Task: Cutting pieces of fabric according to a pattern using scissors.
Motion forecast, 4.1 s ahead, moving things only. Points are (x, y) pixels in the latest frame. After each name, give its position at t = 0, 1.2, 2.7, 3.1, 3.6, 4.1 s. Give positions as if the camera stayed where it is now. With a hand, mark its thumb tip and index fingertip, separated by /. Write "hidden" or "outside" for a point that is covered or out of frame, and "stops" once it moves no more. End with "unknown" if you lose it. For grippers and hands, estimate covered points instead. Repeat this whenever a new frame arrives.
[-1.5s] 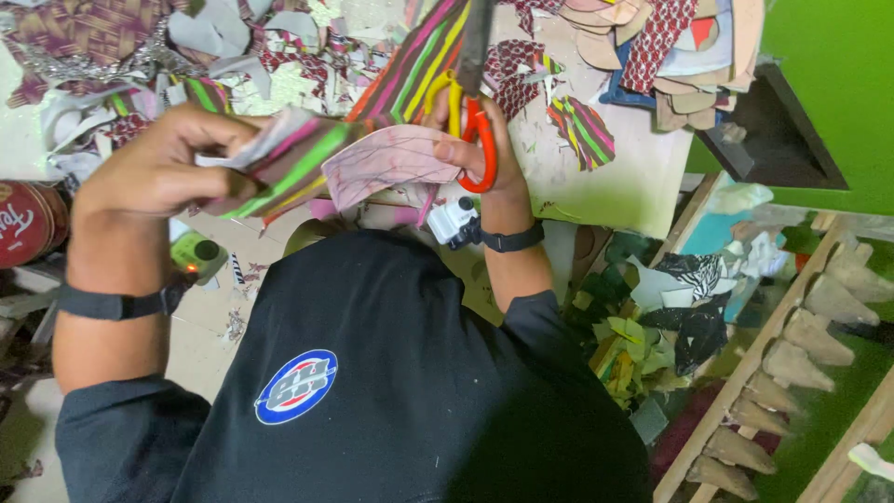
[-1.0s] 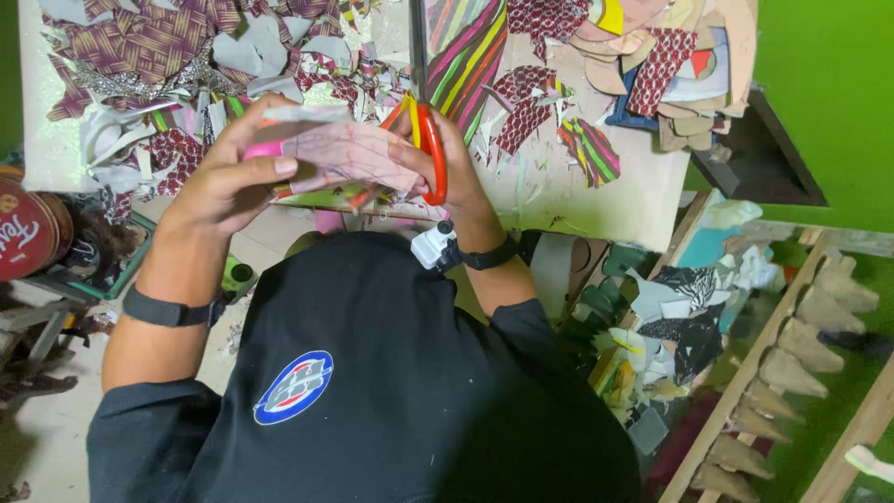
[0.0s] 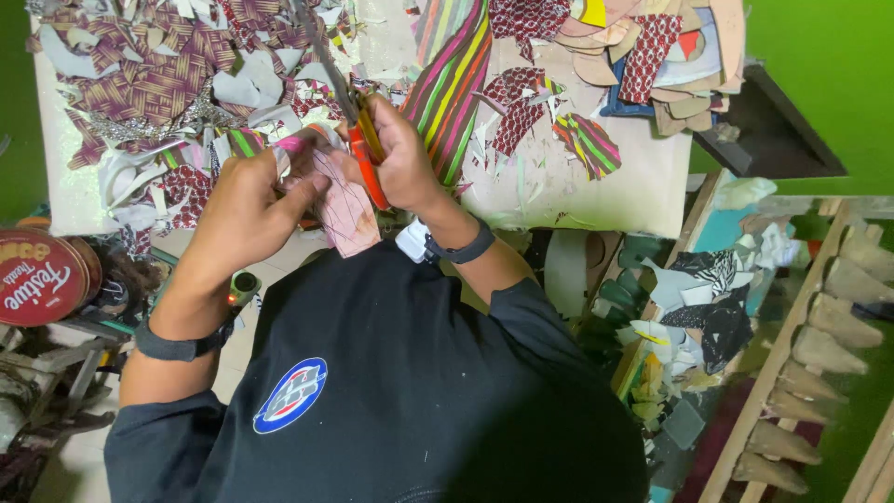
scissors with orange and yellow handles: (353, 119) (420, 88) (489, 93) (510, 82) (515, 86) (531, 150)
pink paper pattern piece: (339, 198) (321, 138) (280, 147) (280, 159) (273, 236) (280, 216)
long multicolour striped fabric: (440, 105) (373, 131) (409, 139) (426, 135) (438, 136) (427, 172)
left hand: (319, 183)/(303, 171) (278, 110)/(269, 67) (270, 147)/(272, 127) (246, 141)/(234, 128) (298, 193)/(309, 195) (347, 158)/(365, 162)
right hand: (333, 164)/(343, 123) (395, 131)/(399, 119) (454, 122)/(468, 113) (471, 113)/(478, 105) (473, 129)/(485, 114) (490, 203)/(499, 174)

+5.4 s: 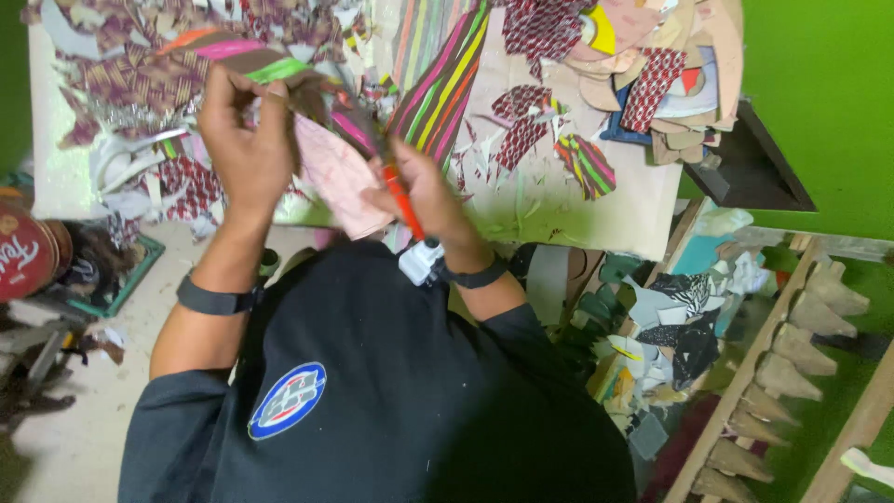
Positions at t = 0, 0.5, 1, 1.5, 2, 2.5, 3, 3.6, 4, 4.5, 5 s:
scissors with orange and yellow handles: (384, 161) (424, 143) (368, 138) (355, 157) (349, 160) (386, 135) (390, 132) (354, 147) (379, 121) (370, 115) (397, 104)
pink paper pattern piece: (339, 175) (359, 166) (326, 159) (323, 177) (321, 186) (322, 190) (314, 181) (301, 151) (304, 133) (307, 124) (294, 122)
long multicolour striped fabric: (370, 119) (343, 206) (403, 133) (410, 135) (414, 130) (348, 147) (343, 152) (389, 142) (350, 183) (367, 188) (373, 177)
left hand: (268, 80)/(256, 94) (258, 153)/(259, 142) (276, 149)/(284, 101) (258, 132)/(290, 114) (304, 156)/(293, 112) (313, 160)/(306, 107) (294, 142)/(279, 90) (283, 111)/(270, 88) (276, 120)/(266, 81) (320, 151)/(316, 111) (320, 144)/(307, 106)
right hand: (364, 196)/(368, 148) (397, 176)/(416, 150) (346, 175)/(348, 141) (340, 200)/(362, 180) (336, 202)/(354, 182) (356, 172)/(376, 153) (369, 175)/(381, 161) (339, 203)/(332, 147) (357, 169)/(346, 118) (359, 167)/(364, 130) (373, 146)/(382, 113)

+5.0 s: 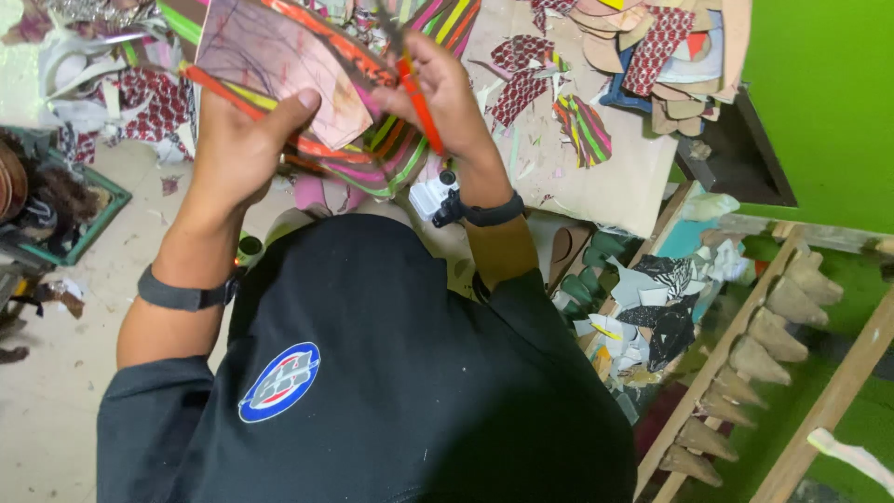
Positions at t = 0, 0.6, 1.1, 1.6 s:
scissors with orange and yellow handles: (401, 59) (384, 117) (488, 132) (587, 146)
pink paper pattern piece: (284, 70) (234, 17) hidden hidden
long multicolour striped fabric: (370, 140) (345, 100) (429, 64) (464, 125)
left hand: (313, 98)/(300, 53) (270, 42)/(253, 3) outside (334, 18)/(306, 5)
right hand: (372, 105)/(383, 67) (351, 153)/(377, 104) unknown

